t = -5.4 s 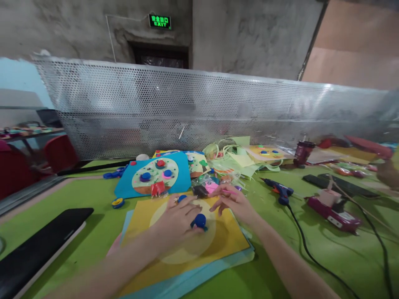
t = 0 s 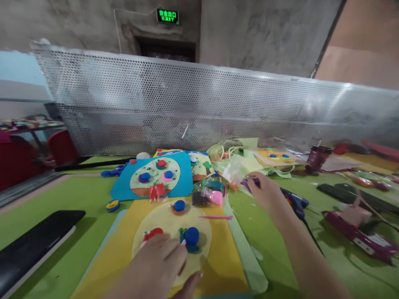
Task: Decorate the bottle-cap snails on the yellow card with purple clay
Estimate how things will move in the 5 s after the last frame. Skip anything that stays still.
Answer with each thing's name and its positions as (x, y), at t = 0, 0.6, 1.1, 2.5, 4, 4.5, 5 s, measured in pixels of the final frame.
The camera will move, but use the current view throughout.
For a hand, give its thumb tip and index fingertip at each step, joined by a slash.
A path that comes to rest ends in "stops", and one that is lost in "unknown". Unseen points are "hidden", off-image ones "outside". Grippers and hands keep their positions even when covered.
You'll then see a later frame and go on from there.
bag of purple clay: (251, 182) (214, 197) (211, 201) (183, 228) (191, 233) (192, 230) (200, 223)
bag of white clay: (234, 172) (176, 212) (179, 223) (227, 191) stops
right hand: (244, 180)/(242, 182) (216, 189)/(213, 194) (207, 198)/(210, 196) (183, 237)/(200, 248) (191, 225)/(192, 221) (189, 238)/(188, 223) (194, 223)/(196, 210)

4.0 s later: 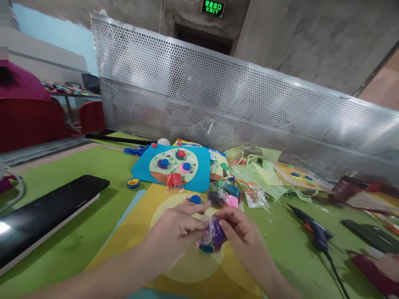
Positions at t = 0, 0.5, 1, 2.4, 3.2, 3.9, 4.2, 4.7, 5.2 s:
bag of purple clay: (215, 232) (218, 229) (223, 223) (219, 241) (221, 237) (222, 240) (221, 235) stops
left hand: (206, 231)/(213, 239) (199, 214)/(208, 224) (199, 197)/(204, 199) (207, 238)/(225, 203) (206, 232)/(204, 188) (206, 234)/(207, 193) (198, 223)/(202, 189) (194, 219)/(209, 188) (202, 234)/(209, 193)
right hand: (218, 224)/(215, 219) (213, 236)/(212, 220) (220, 222)/(218, 209) (215, 246)/(210, 230) (213, 243)/(206, 230) (211, 247)/(206, 221) (215, 245)/(212, 217) (213, 243)/(210, 220) (212, 243)/(208, 223)

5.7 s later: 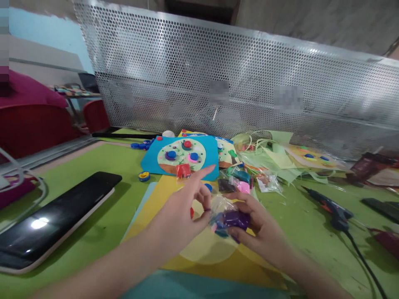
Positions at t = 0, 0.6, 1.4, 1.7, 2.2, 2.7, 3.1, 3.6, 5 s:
bag of purple clay: (232, 218) (235, 224) (237, 231) (237, 234) (236, 226) (244, 208) (243, 217) (240, 219) (241, 206)
left hand: (208, 211)/(214, 171) (219, 221)/(215, 168) (236, 234)/(205, 170) (233, 230)/(203, 167) (223, 210)/(195, 172) (211, 185)/(210, 188) (218, 205)/(220, 198) (220, 212)/(216, 172) (214, 191)/(212, 180)
right hand: (229, 226)/(225, 200) (229, 235)/(227, 202) (231, 243)/(223, 197) (230, 249)/(220, 197) (233, 230)/(225, 191) (241, 206)/(236, 183) (237, 217)/(233, 188) (232, 227)/(227, 192) (239, 206)/(235, 187)

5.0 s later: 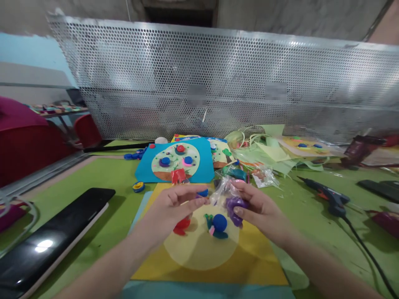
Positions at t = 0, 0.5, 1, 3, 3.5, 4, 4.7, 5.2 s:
bag of purple clay: (234, 207) (237, 207) (241, 194) (279, 182) (235, 216) (230, 221) (224, 216) (226, 219)
left hand: (206, 196)/(204, 184) (206, 199)/(210, 194) (206, 194)/(190, 166) (215, 203)/(219, 213) (219, 219)/(222, 224) (220, 224)/(224, 225) (209, 217)/(217, 221) (211, 218)/(216, 228)
right hand: (232, 208)/(228, 188) (237, 199)/(232, 200) (242, 186)/(238, 189) (261, 155)/(256, 157) (227, 188)/(224, 199) (227, 193)/(224, 204) (222, 223)/(215, 201) (222, 227)/(217, 202)

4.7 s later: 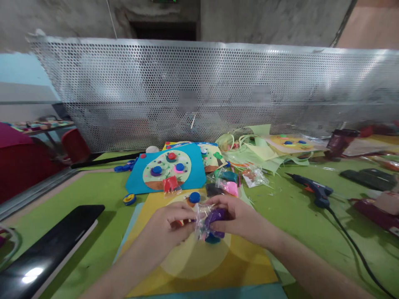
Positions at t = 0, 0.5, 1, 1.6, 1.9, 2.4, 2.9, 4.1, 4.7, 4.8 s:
bag of purple clay: (213, 221) (215, 223) (214, 214) (215, 211) (214, 219) (213, 226) (218, 209) (217, 227) (225, 250) (223, 255)
left hand: (198, 224)/(206, 227) (201, 225)/(206, 234) (182, 194)/(185, 197) (189, 203)/(194, 203) (194, 215)/(199, 219) (198, 226)/(210, 227) (176, 190)/(179, 191) (206, 227)/(198, 241) (212, 235)/(197, 253) (212, 231)/(193, 254)
right hand: (211, 228)/(204, 206) (211, 232)/(207, 208) (210, 219)/(208, 202) (211, 216)/(210, 200) (210, 226)/(207, 206) (208, 234)/(203, 207) (211, 214)/(211, 192) (207, 221)/(210, 221) (210, 226)/(210, 239) (209, 226)/(208, 239)

